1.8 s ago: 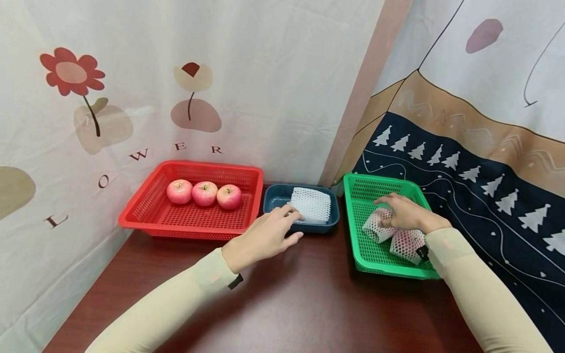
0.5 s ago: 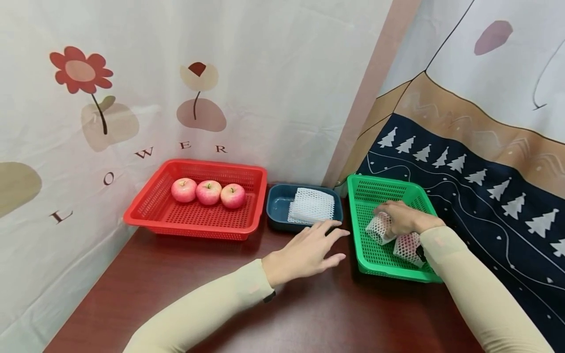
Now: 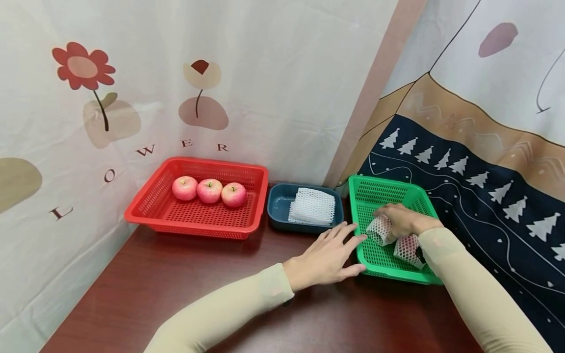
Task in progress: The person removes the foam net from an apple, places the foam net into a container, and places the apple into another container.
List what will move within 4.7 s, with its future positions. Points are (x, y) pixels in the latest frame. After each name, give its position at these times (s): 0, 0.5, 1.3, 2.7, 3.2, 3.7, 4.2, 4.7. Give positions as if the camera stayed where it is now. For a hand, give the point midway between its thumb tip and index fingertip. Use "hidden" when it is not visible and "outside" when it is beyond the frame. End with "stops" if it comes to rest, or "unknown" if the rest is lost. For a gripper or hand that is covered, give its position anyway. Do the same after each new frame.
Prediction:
red apple: (383, 227) (383, 229) (383, 227) (382, 222) (379, 215) (379, 202) stops
white foam net: (380, 229) (380, 231) (379, 228) (379, 222) (375, 215) (376, 201) stops
right hand: (374, 229) (375, 231) (376, 227) (376, 224) (374, 214) (373, 201) stops

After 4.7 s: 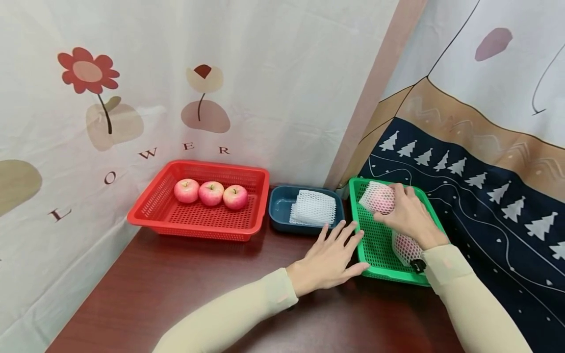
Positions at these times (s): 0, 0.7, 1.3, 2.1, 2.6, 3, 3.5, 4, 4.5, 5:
red apple: (380, 199) (374, 206) (354, 217) (333, 226) (320, 236) (311, 245) (307, 252) stops
white foam net: (377, 198) (370, 205) (350, 216) (330, 225) (316, 236) (309, 245) (304, 252) stops
left hand: (359, 248) (331, 244) (306, 240) (293, 241) (285, 246) (280, 248) (277, 251) stops
right hand: (376, 199) (367, 205) (346, 216) (326, 226) (312, 237) (305, 245) (300, 252) stops

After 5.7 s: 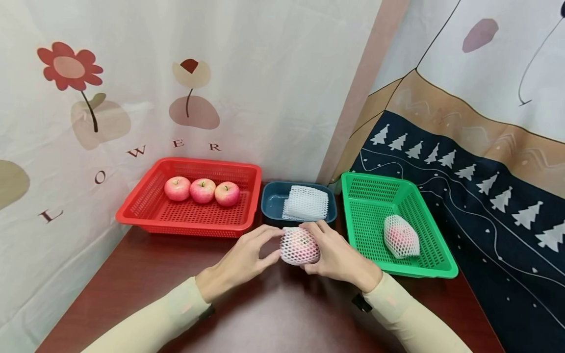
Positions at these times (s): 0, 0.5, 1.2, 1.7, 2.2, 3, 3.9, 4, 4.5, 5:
red apple: (301, 246) (297, 245) (287, 243) (286, 240) (280, 235) (275, 235) (272, 231) (271, 230) stops
white foam net: (299, 246) (300, 245) (295, 246) (296, 244) (295, 236) (290, 234) (294, 231) (294, 231) (300, 231) (306, 224)
left hand: (276, 244) (283, 246) (284, 244) (285, 242) (281, 238) (276, 238) (273, 233) (273, 233) stops
right hand: (292, 247) (289, 245) (280, 242) (282, 236) (285, 238) (290, 239) (288, 233) (289, 232) (295, 227) (305, 220)

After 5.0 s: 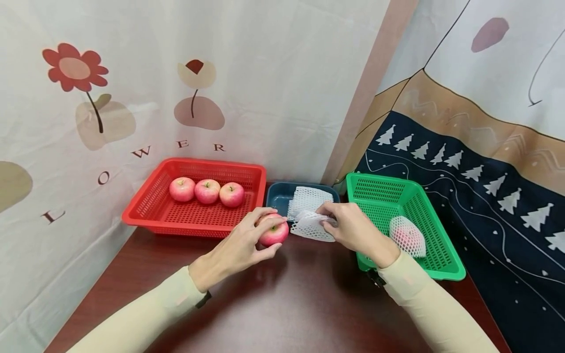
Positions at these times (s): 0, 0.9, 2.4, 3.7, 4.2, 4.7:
red apple: (274, 230) (275, 234) (272, 237) (272, 228) (266, 216) (256, 206)
white foam net: (313, 226) (315, 200) (302, 201) (303, 203) (307, 205) (307, 205)
left hand: (275, 235) (275, 238) (273, 240) (273, 231) (266, 219) (258, 205)
right hand: (311, 222) (314, 193) (293, 205) (294, 213) (298, 204) (303, 201)

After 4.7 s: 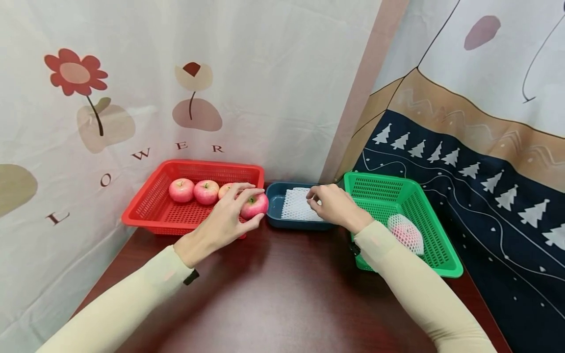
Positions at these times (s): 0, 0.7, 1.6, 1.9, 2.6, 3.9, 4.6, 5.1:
red apple: (253, 205) (239, 192) (219, 193) (211, 191) (195, 198) (184, 208) stops
left hand: (255, 205) (238, 189) (218, 190) (211, 189) (194, 198) (185, 199) (191, 194) (205, 194)
right hand: (300, 201) (315, 198) (336, 201) (342, 201) (355, 202) (370, 203) (379, 207) (385, 210)

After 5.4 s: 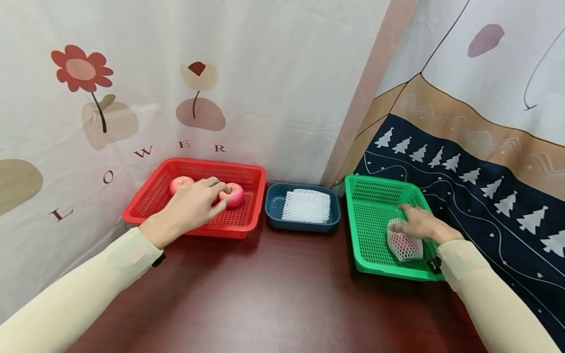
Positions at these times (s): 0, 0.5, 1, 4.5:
left hand: (219, 198) (242, 206) (274, 220) (356, 247)
right hand: (388, 216) (391, 220) (387, 221) (384, 233)

